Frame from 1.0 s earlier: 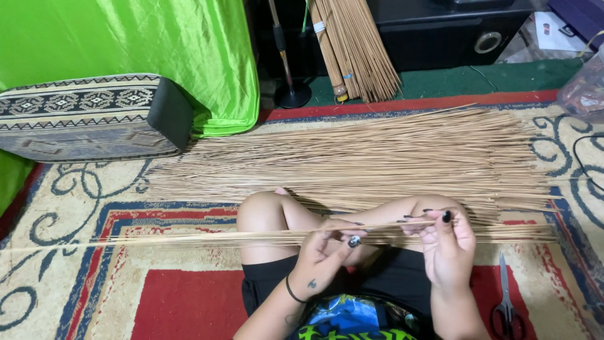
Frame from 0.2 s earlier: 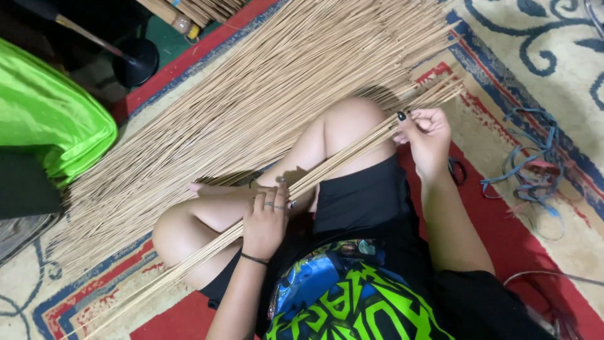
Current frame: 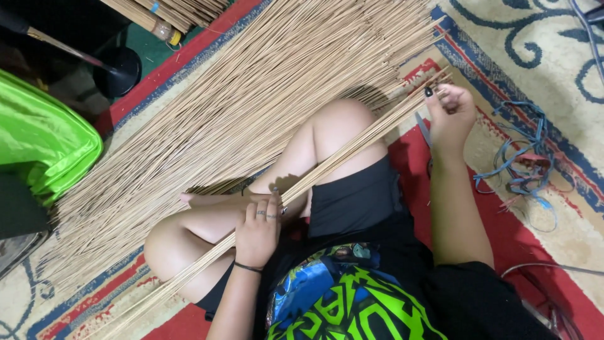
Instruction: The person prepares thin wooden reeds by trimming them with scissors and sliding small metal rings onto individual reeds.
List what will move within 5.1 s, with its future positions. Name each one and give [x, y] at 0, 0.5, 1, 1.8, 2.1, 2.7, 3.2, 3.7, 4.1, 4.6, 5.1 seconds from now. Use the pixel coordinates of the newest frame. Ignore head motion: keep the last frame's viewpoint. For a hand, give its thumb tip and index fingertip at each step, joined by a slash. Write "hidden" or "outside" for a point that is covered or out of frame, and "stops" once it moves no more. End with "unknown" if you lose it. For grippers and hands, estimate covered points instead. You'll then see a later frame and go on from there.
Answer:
small bundle of thin reeds: [269, 210] [269, 212] [260, 222] [250, 230] [250, 233] [216, 248] [213, 255] [203, 262] [215, 259] [215, 246] [240, 230]
left hand: [279, 212]/[273, 193] [269, 219]/[276, 198] [270, 222]/[274, 207] [282, 215]/[282, 202] [272, 224]/[269, 230] [251, 230]/[247, 226] [240, 238]/[234, 246] [218, 255]/[212, 251] [202, 259]/[199, 253] [222, 251]/[213, 247] [286, 205]/[278, 202]
right hand: [426, 90]/[441, 86] [451, 72]/[462, 51] [478, 48]/[422, 63] [308, 191]/[301, 177] [296, 205]/[307, 198] [315, 187]/[323, 186] [353, 171]/[361, 171] [374, 157]/[377, 157] [381, 150]/[384, 153] [430, 76]/[441, 104] [456, 62]/[435, 75]

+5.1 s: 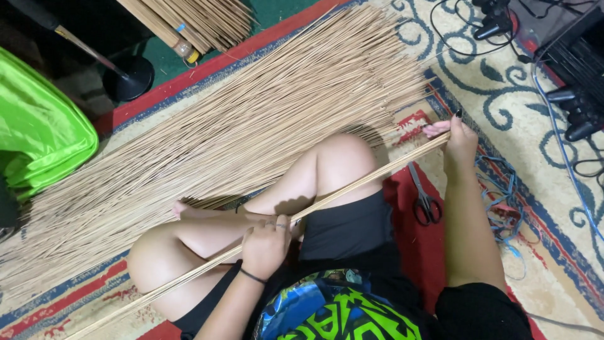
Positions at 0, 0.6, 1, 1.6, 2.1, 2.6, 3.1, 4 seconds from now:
small bundle of thin reeds: [250, 246] [224, 249] [190, 268] [114, 327] outside stops
single thin wooden reed: hidden hidden hidden hidden [219, 115] [138, 252] [39, 292] [82, 298]
left hand: [286, 228]/[279, 224] [304, 218]/[291, 219] [284, 225]/[273, 208] [285, 232]/[259, 213] [250, 216]/[236, 201] [230, 205]/[247, 193] [124, 259]/[128, 252] [183, 240]/[189, 231]
right hand: [453, 117]/[435, 126] [402, 105]/[406, 90] [281, 145]/[274, 136] [294, 124]/[287, 126] [261, 99]/[264, 96] [249, 196]/[246, 192] [283, 193]/[272, 190] [287, 187]/[282, 180]

